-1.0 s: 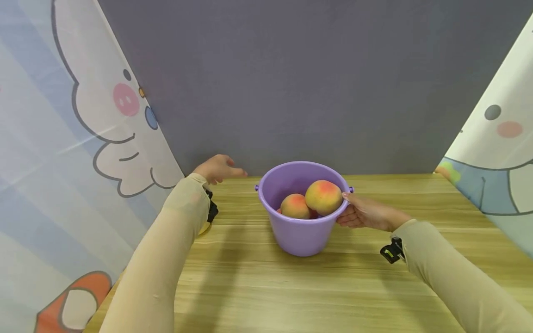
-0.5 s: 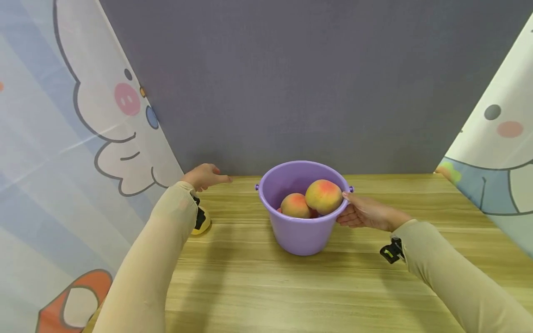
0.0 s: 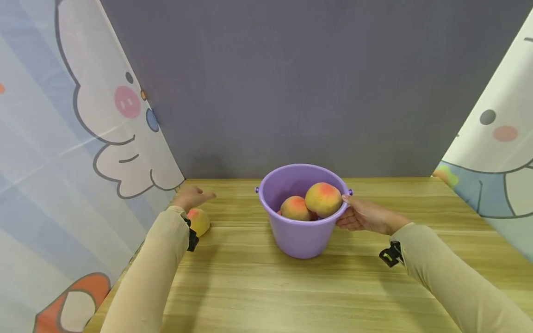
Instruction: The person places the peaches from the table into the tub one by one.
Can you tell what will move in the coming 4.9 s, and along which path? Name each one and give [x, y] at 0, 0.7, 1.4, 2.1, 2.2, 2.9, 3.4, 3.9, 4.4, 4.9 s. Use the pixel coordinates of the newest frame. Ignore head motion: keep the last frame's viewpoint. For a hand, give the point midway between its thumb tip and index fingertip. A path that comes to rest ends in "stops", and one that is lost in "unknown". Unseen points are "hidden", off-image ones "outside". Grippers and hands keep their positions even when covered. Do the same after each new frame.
yellow peach with a red blush: [198, 222] [199, 224] [202, 225] [212, 235] [211, 238] [213, 221] [218, 213] [218, 200] [218, 188] [224, 180]
left hand: [204, 196] [196, 213] [202, 221] [212, 238] [214, 238] [215, 221] [220, 209] [217, 195] [218, 183] [223, 175]

